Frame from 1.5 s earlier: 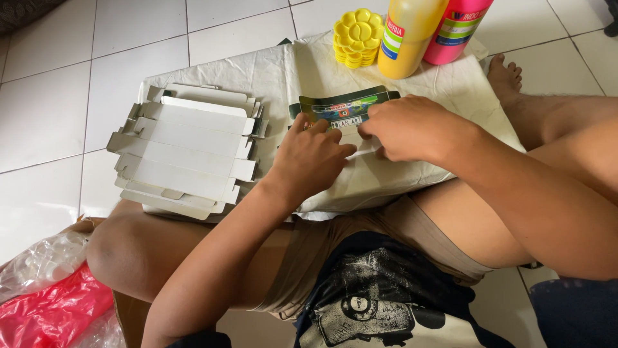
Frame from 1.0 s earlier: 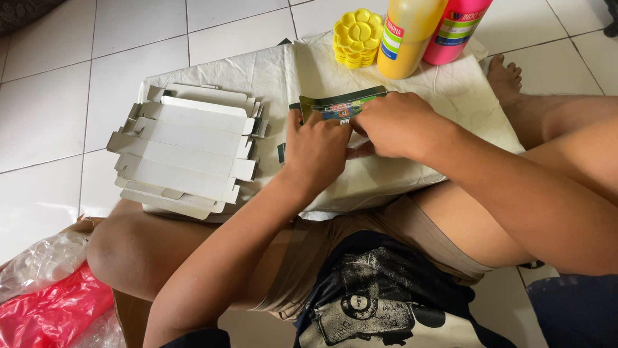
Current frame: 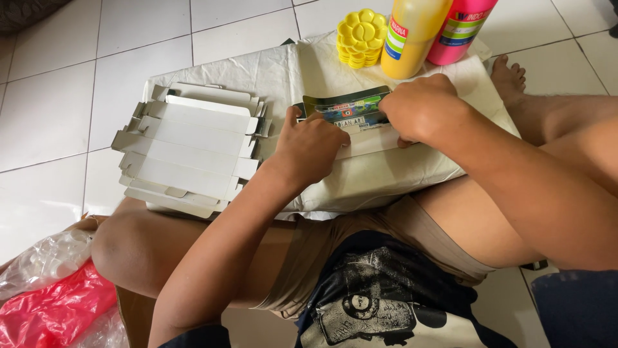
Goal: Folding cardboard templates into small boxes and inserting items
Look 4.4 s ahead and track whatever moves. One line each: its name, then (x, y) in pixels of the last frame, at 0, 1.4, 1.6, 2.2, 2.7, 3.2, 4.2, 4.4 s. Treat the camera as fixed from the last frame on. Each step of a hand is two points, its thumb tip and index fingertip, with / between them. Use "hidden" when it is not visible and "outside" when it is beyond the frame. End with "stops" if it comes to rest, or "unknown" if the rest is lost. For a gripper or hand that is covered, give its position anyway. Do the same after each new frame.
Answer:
printed cardboard box template with white inside: (353, 128) (354, 126) (354, 127) (355, 127) (353, 170) (348, 150) stops
left hand: (325, 146)/(340, 151) (330, 148)/(339, 131) (325, 138)/(325, 114) (329, 140)/(335, 109) (338, 179)/(330, 168) (355, 166)/(346, 131) (361, 160)/(345, 112) (363, 160)/(344, 116)
right hand: (398, 139)/(407, 126) (398, 143)/(396, 132) (396, 135)/(395, 122) (377, 140)/(373, 104) (374, 160)/(350, 108) (358, 110)/(369, 98) (364, 100)/(363, 106) (360, 105)/(367, 118)

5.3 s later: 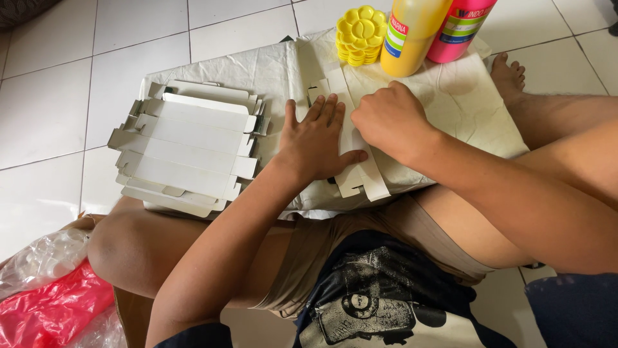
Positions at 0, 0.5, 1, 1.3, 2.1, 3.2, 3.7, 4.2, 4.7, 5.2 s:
printed cardboard box template with white inside: (348, 137) (348, 136) (348, 136) (350, 140) (352, 148) (350, 145) (351, 145) (360, 167) stops
left hand: (370, 152)/(341, 106) (358, 144)/(341, 107) (358, 144)/(340, 107) (359, 150)/(341, 112) (363, 158)/(344, 113) (363, 155)/(344, 116) (361, 155)/(344, 116) (362, 179)/(382, 148) (356, 167)/(335, 141) (342, 165)/(343, 139)
right hand: (360, 114)/(376, 129) (374, 140)/(387, 159) (384, 168)/(394, 185) (377, 120)/(390, 121) (368, 94)/(369, 98) (375, 146)/(378, 158) (381, 178)/(391, 183) (391, 138)/(380, 128) (384, 149)/(367, 119) (382, 152)/(366, 104)

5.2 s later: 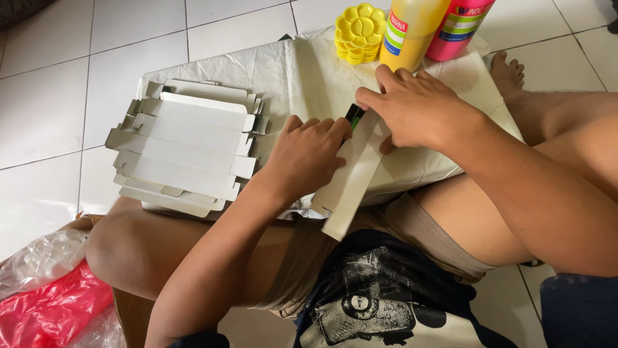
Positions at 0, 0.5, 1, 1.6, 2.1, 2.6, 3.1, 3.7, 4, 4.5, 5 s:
printed cardboard box template with white inside: (355, 164) (361, 136) (360, 117) (347, 102) (341, 139) (337, 146) (342, 143) stops
left hand: (341, 163)/(343, 137) (350, 122)/(363, 100) (319, 140)/(339, 92) (325, 109)/(323, 68) (328, 155)/(318, 111) (333, 169)/(324, 108) (361, 169)/(334, 127) (361, 166)/(342, 116) (363, 166)/(342, 116) stops
right hand: (382, 150)/(366, 103) (390, 154)/(383, 138) (390, 131)/(388, 110) (387, 98)/(385, 80) (370, 134)/(349, 86) (352, 145)/(363, 120) (361, 116)/(334, 101) (352, 81)/(356, 83) (367, 90)/(363, 94) (357, 121)/(373, 129) (370, 159)/(379, 165)

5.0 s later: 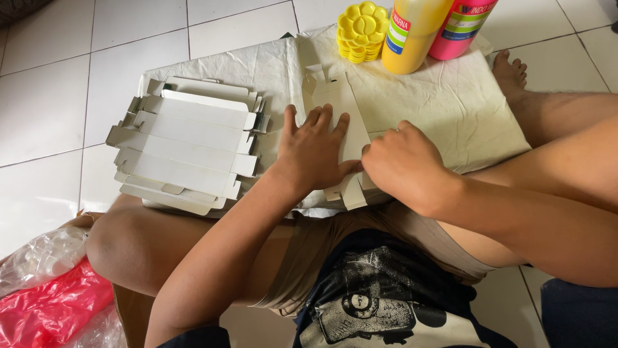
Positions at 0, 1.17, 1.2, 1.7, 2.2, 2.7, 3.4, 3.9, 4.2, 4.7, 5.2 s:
printed cardboard box template with white inside: (346, 137) (353, 162) (355, 161) (369, 133) (379, 157) (379, 128) (365, 44) (342, 64) (335, 62) (316, 69) (366, 85)
left hand: (365, 160)/(345, 117) (341, 147)/(359, 156) (345, 144)/(361, 154) (324, 117)/(335, 120) (319, 167)/(351, 164) (281, 131)/(338, 108) (338, 86)/(326, 65) (302, 77)/(307, 72) (301, 69)/(304, 74) (311, 76)/(312, 76) (296, 74)/(262, 97)
right hand: (372, 158)/(381, 163) (380, 122)/(366, 114) (379, 121)/(373, 117) (427, 109)/(422, 102) (450, 164)/(422, 163) (436, 118)/(400, 98) (421, 60)/(412, 37) (398, 83)/(385, 87) (373, 74)/(401, 18) (346, 102)/(343, 72) (390, 77)/(387, 55)

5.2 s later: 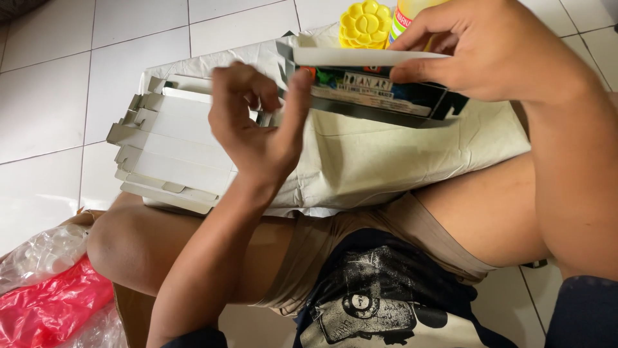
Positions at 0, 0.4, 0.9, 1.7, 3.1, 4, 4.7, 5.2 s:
printed cardboard box template with white inside: (369, 85) (381, 151) (375, 155) (367, 137) (378, 147) stops
left hand: (300, 74)/(265, 96) (353, 111)/(348, 125) (365, 115)/(355, 120) (329, 106)/(321, 108) (328, 126)/(328, 130) (351, 130)/(344, 128) (341, 130)/(339, 121) (342, 136)/(346, 126)
right hand: (394, 77)/(391, 55) (399, 126)/(390, 104) (373, 123)/(395, 120) (405, 89)/(410, 92) (414, 108)/(401, 120) (388, 118)/(380, 113) (417, 112)/(397, 108) (411, 126)/(389, 103)

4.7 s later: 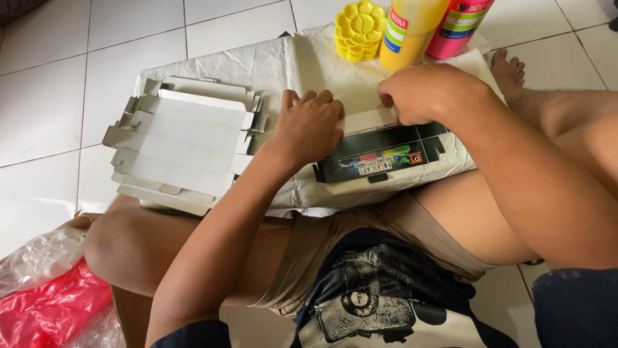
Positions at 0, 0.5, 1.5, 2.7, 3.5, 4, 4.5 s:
printed cardboard box template with white inside: (375, 145) (375, 148) (371, 129) (370, 128) (362, 123) (363, 95) (377, 134)
left hand: (337, 129)/(336, 121) (339, 135)/(342, 125) (328, 114)/(329, 124) (350, 129)/(351, 120) (327, 134)/(313, 131) (336, 95)/(331, 97) (355, 133)/(354, 129)
right hand: (413, 110)/(393, 107) (407, 125)/(385, 102) (414, 116)/(406, 109) (387, 132)/(376, 110) (398, 123)/(412, 124) (400, 95)/(405, 98) (405, 132)/(399, 127)

